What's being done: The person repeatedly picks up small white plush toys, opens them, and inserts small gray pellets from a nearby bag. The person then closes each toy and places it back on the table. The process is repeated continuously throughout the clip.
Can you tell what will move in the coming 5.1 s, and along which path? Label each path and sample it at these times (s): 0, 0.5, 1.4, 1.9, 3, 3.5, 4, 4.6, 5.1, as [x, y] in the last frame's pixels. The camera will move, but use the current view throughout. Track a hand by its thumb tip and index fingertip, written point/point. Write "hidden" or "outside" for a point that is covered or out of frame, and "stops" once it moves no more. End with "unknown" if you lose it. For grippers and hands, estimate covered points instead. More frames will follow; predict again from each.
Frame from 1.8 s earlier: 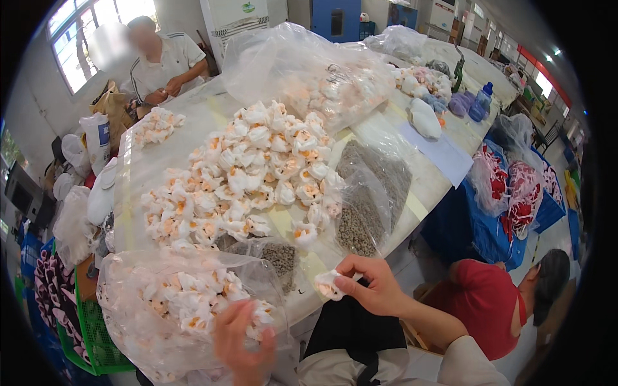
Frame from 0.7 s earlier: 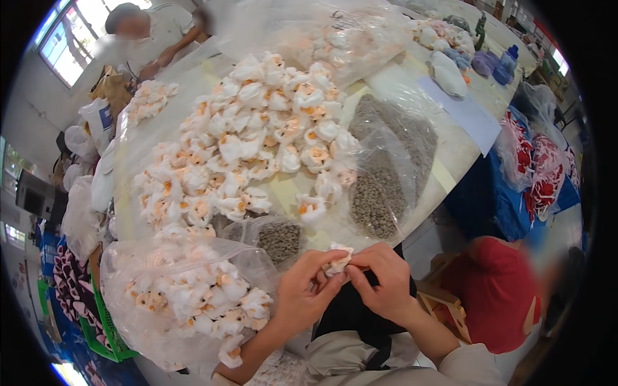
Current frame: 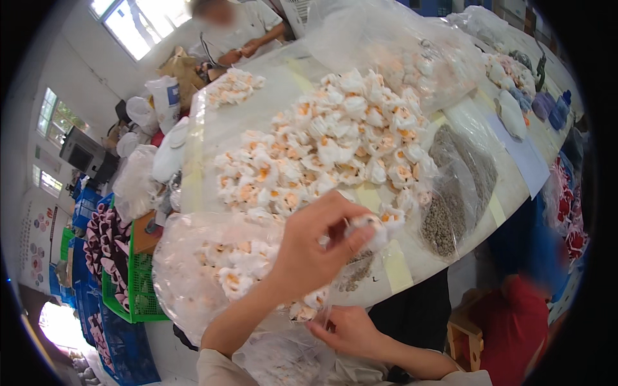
small white plush toy: [369, 232] [223, 315] [417, 295] [407, 286] [412, 285] [411, 286] [409, 287] [400, 269] [392, 269]
clear plastic bag of plush toys: [237, 270] [224, 275] [277, 275] stops
left hand: [366, 235]/[363, 221] [233, 311]/[223, 295] [416, 293]/[418, 285] [405, 280]/[404, 275] [410, 280]/[409, 275] [410, 280]/[409, 276] [408, 280]/[407, 275] [402, 277]/[401, 262] [398, 271]/[397, 261]
right hand: [311, 327]/[330, 326] [293, 287]/[317, 299] [422, 288]/[429, 284] [438, 243]/[443, 236] [422, 272]/[416, 271] [418, 279]/[420, 274] [416, 283]/[413, 275] [408, 282]/[414, 272] [403, 278]/[409, 267]

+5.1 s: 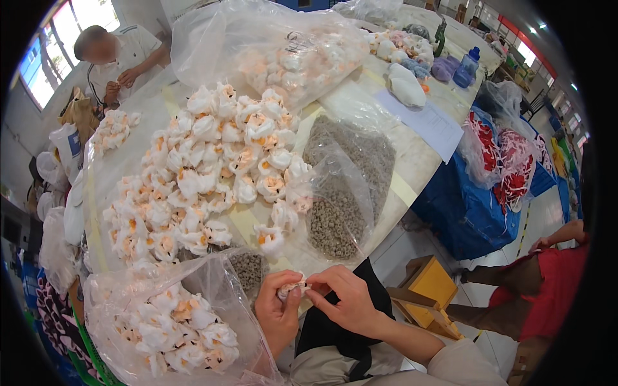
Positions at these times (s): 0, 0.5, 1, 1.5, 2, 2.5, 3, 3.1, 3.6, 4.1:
small white plush toy: [293, 288] [293, 288] [299, 288] [294, 290] [298, 298] [313, 310] [313, 313] [314, 313] [309, 309] [308, 311]
left hand: [300, 288]/[295, 278] [300, 291]/[296, 279] [299, 294]/[301, 280] [297, 291]/[299, 278] [312, 296]/[310, 282] [320, 301]/[315, 303] [317, 303]/[312, 305] [316, 303]/[312, 305] [309, 298]/[307, 302] [308, 301]/[306, 305]
right hand: [309, 293]/[311, 281] [307, 291]/[309, 280] [311, 293]/[314, 285] [309, 292]/[312, 283] [312, 294]/[314, 287] [321, 298]/[322, 294] [319, 299]/[322, 293] [320, 299]/[322, 294] [349, 257]/[352, 252] [328, 291]/[331, 289]

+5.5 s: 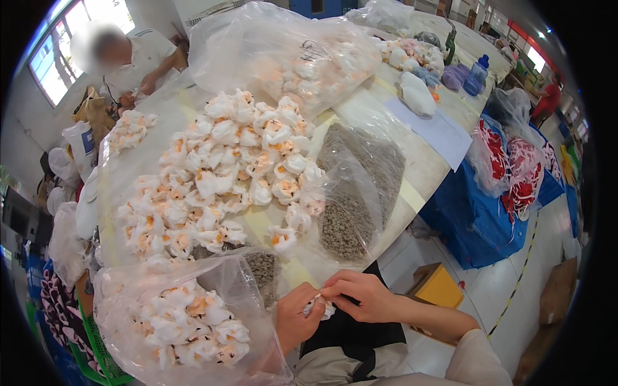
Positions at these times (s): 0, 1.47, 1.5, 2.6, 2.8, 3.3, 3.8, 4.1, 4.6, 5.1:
small white plush toy: hidden [261, 182] [261, 183] [319, 277] [313, 279] [322, 281] [335, 307] [335, 309] [335, 306] [328, 301]
left hand: [325, 298]/[323, 298] [318, 283]/[317, 267] [318, 283]/[317, 268] [319, 288]/[307, 274] [314, 288]/[299, 272] [323, 291]/[311, 271] [339, 297]/[334, 291] [338, 296]/[334, 292] [336, 294]/[333, 291] [326, 290]/[323, 288]
right hand: [331, 300]/[325, 294] [268, 196]/[257, 185] [268, 199]/[257, 188] [330, 282]/[329, 264] [328, 285]/[329, 271] [332, 284]/[338, 279] [339, 291]/[345, 287] [339, 291]/[344, 288] [338, 288]/[341, 286] [358, 241]/[362, 233]

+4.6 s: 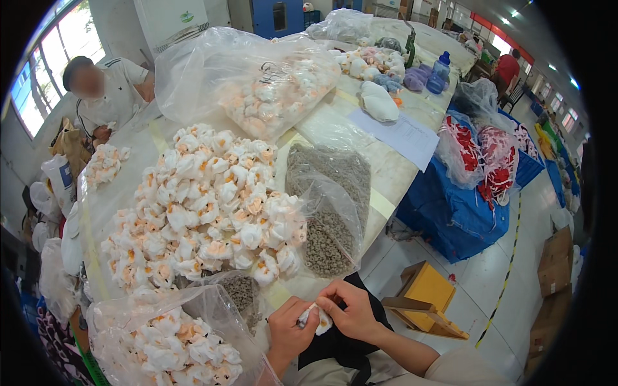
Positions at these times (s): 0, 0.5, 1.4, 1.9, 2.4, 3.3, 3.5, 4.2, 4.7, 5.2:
small white plush toy: [318, 319] [310, 316] [309, 316] [310, 316] [314, 314] hidden hidden [289, 301] [292, 303] [300, 322]
left hand: [316, 308]/[314, 305] [306, 305]/[304, 304] [306, 304]/[304, 305] [307, 305]/[305, 303] [311, 306]/[310, 301] [289, 298]/[285, 299] [282, 296]/[281, 296] [296, 308]/[282, 291] [299, 305]/[297, 292] [307, 311]/[306, 310]
right hand: [318, 302]/[321, 300] [332, 255]/[334, 246] [331, 254]/[333, 249] [317, 292]/[311, 290] [316, 301]/[317, 295] [294, 313]/[292, 304] [297, 305]/[297, 293] [303, 310]/[304, 301] [304, 311]/[304, 302] [340, 288]/[340, 287]

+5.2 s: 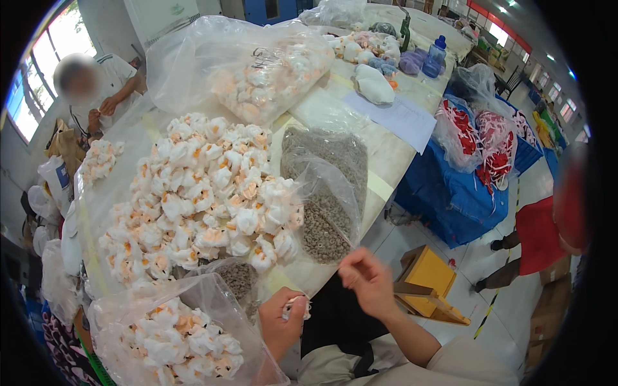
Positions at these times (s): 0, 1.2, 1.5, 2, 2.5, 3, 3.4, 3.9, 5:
left hand: [307, 296]/[306, 296] [305, 296]/[305, 293] [294, 293]/[296, 291] [300, 292]/[302, 290] [296, 291]/[297, 290] [300, 293]/[301, 291] [304, 294]/[305, 290] [307, 293]/[307, 290] [298, 290]/[302, 287]
right hand: [339, 272]/[340, 271] [323, 279]/[325, 274] [318, 245]/[320, 240] [319, 236]/[320, 230] [302, 288]/[299, 279] [309, 291]/[303, 283] [313, 293]/[306, 286] [313, 296]/[311, 286] [320, 243]/[319, 237]

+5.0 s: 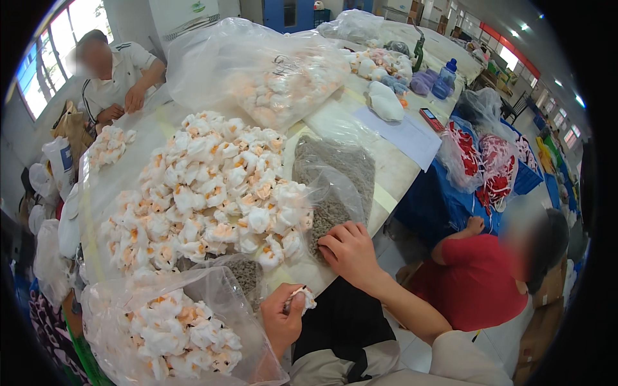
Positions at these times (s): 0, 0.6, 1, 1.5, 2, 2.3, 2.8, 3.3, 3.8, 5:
small white plush toy: [303, 299] [311, 300] [315, 298] [317, 296] [314, 287] [274, 294] [215, 380] [215, 380] [215, 380] hidden
small white plush toy: hidden hidden hidden hidden hidden hidden [235, 229] [296, 275] [296, 280] [310, 297]
left hand: [301, 292]/[304, 290] [308, 293]/[309, 289] [309, 292]/[312, 287] [312, 290]/[314, 287] [309, 285]/[308, 275] [302, 286]/[301, 275] [307, 281]/[306, 271] [299, 289]/[272, 268] [293, 290]/[290, 284] [313, 307]/[307, 298]
right hand: [324, 249]/[324, 243] [317, 289]/[311, 285] [323, 291]/[319, 285] [322, 291]/[318, 286] [322, 283]/[316, 279] [294, 298]/[290, 294] [235, 229]/[233, 221] [316, 281]/[310, 277] [310, 291]/[311, 282] [318, 310]/[324, 302]

